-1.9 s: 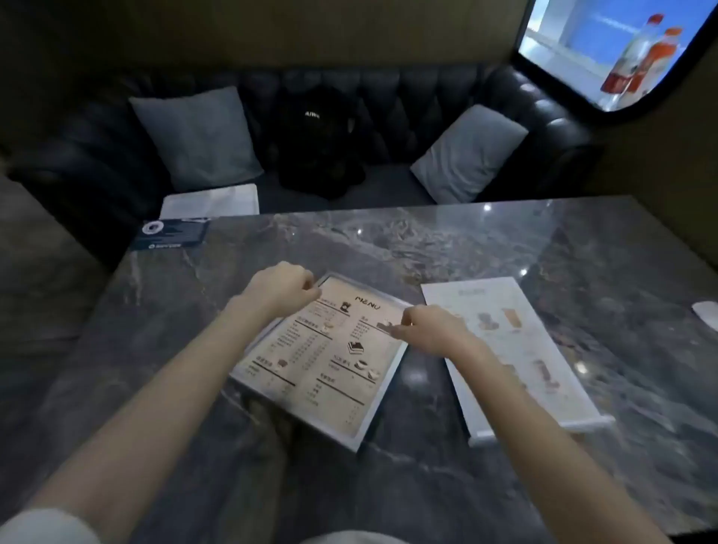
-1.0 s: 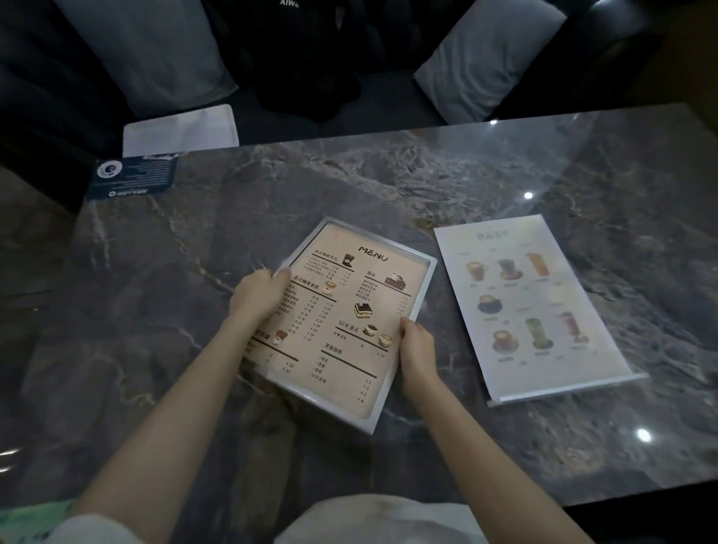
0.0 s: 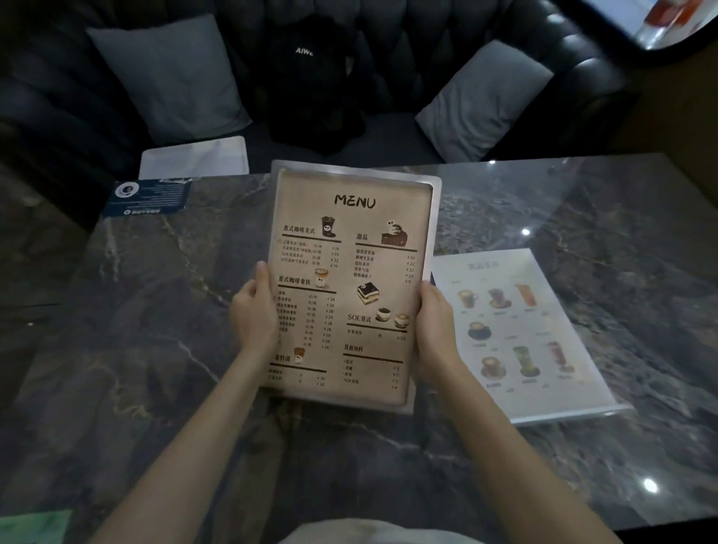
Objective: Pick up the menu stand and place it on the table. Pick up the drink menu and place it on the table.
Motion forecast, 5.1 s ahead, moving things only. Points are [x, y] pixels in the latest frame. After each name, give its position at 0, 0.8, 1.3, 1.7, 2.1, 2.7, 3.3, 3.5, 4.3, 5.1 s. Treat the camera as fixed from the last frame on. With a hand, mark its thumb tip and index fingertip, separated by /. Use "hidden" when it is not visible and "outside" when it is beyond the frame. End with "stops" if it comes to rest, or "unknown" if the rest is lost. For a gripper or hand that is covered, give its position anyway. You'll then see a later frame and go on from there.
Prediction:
brown framed menu stand: [347, 287] [357, 282] [353, 295] [350, 301] [347, 302] [355, 307] stops
white drink menu stand: [514, 331] [514, 331] [514, 331] [514, 331] [514, 331] [514, 331] [514, 329] [515, 330] [539, 275] [537, 308]
left hand: [263, 263]/[277, 301] [275, 261]/[300, 286] [270, 265]/[298, 288] [268, 279]/[297, 288] [277, 298]/[280, 295] [469, 387]/[449, 334] [467, 370]/[442, 368] [473, 362]/[471, 369] [487, 297]/[497, 300] [490, 320]/[491, 317]
right hand: [419, 280]/[397, 288] [447, 280]/[417, 286] [439, 306]/[409, 303] [441, 311]/[409, 310] [435, 322]/[416, 340] [530, 342]/[533, 316] [579, 366]/[573, 332] [575, 373]/[571, 346] [601, 327]/[599, 296] [603, 340]/[594, 321]

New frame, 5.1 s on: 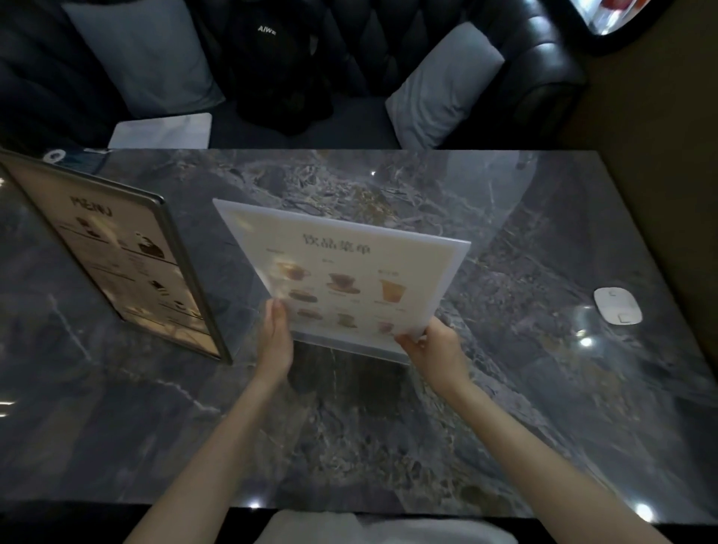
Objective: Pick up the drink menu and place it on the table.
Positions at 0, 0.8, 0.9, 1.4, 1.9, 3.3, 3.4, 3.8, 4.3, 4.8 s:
white drink menu stand: [344, 294] [457, 273] [498, 273] [709, 282] outside outside outside outside outside outside
left hand: [280, 299]/[294, 298] [391, 251]/[403, 254] [432, 242]/[445, 249] [661, 242]/[647, 234] [715, 274]/[711, 258] [709, 295]/[695, 275] [694, 301]/[683, 280] [624, 303]/[615, 286] [423, 273]/[422, 254] [169, 308]/[137, 258]
right hand: [399, 331]/[402, 312] [499, 347]/[501, 346] [537, 356]/[539, 352] outside outside outside outside outside [483, 282]/[501, 261] [244, 307]/[243, 260]

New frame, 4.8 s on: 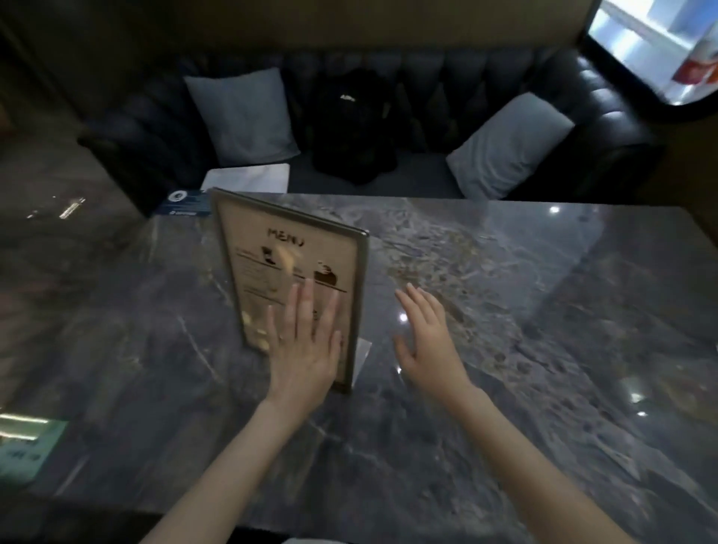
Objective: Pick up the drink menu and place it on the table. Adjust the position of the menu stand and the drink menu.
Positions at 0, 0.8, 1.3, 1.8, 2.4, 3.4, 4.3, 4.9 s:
brown framed menu stand: [292, 294] [296, 292] [299, 290] [402, 278] [639, 267] outside outside outside
left hand: [335, 331]/[328, 283] [231, 270]/[264, 276] [239, 266]/[261, 272] [345, 237]/[356, 253] [568, 218]/[563, 237] outside outside/[713, 208] outside
right hand: [398, 335]/[398, 292] [340, 333]/[336, 319] [344, 334]/[342, 314] [447, 334]/[446, 309] [710, 332]/[702, 310] outside outside outside

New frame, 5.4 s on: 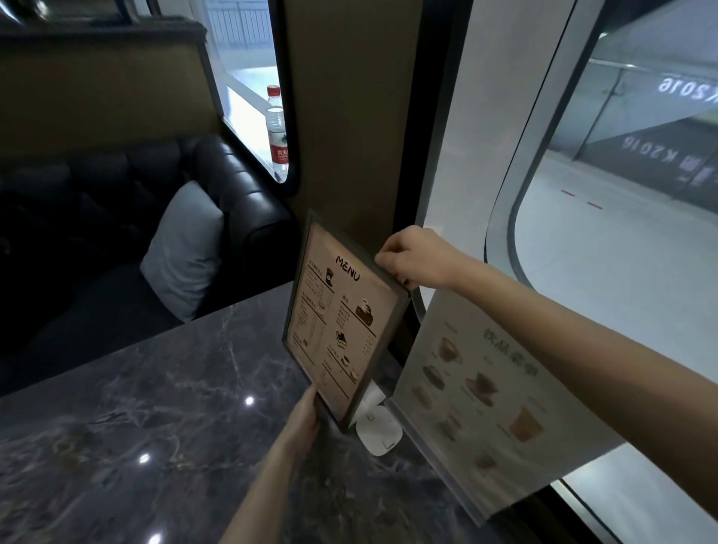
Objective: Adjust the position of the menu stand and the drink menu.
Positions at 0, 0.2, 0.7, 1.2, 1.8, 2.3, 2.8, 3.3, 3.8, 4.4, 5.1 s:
brown framed menu stand: [339, 321] [339, 317] [344, 311] [359, 303] [372, 296] [372, 299] [373, 301] [375, 304] stops
left hand: [323, 381]/[339, 382] [324, 379]/[337, 371] [314, 376]/[328, 375] [333, 367]/[346, 364] [351, 364]/[361, 358] [352, 364]/[360, 359] [356, 365]/[369, 368] [375, 400]/[378, 393] [437, 470]/[419, 428] [421, 477]/[406, 435] [419, 475]/[407, 434]
right hand: [370, 255]/[373, 266] [370, 273]/[379, 275] [377, 267]/[383, 270] [394, 259]/[401, 264] [408, 251]/[419, 254] [408, 251]/[419, 255] [408, 252]/[418, 254] [446, 250]/[446, 260] [480, 316]/[502, 335] [473, 312]/[497, 330] [474, 313]/[496, 332]

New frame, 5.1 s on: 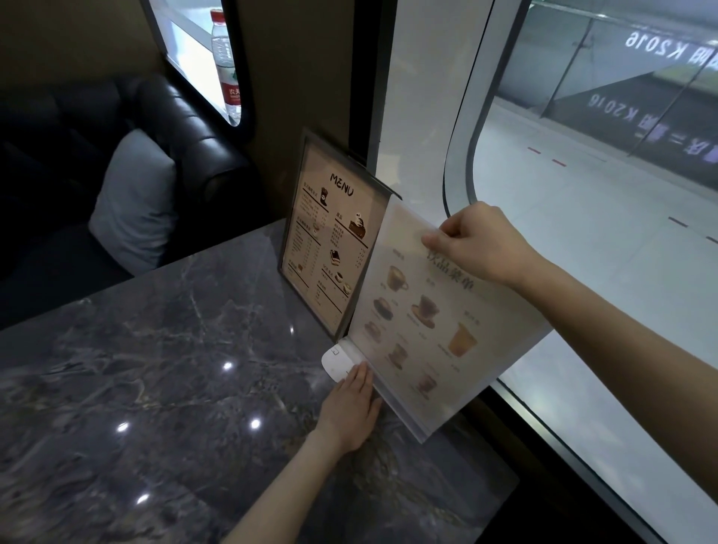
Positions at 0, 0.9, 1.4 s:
left hand: [381, 394]/[370, 362] [379, 390]/[371, 361] [356, 385]/[347, 382]
right hand: [424, 230]/[446, 251] [409, 229]/[416, 231] [399, 229]/[411, 195]

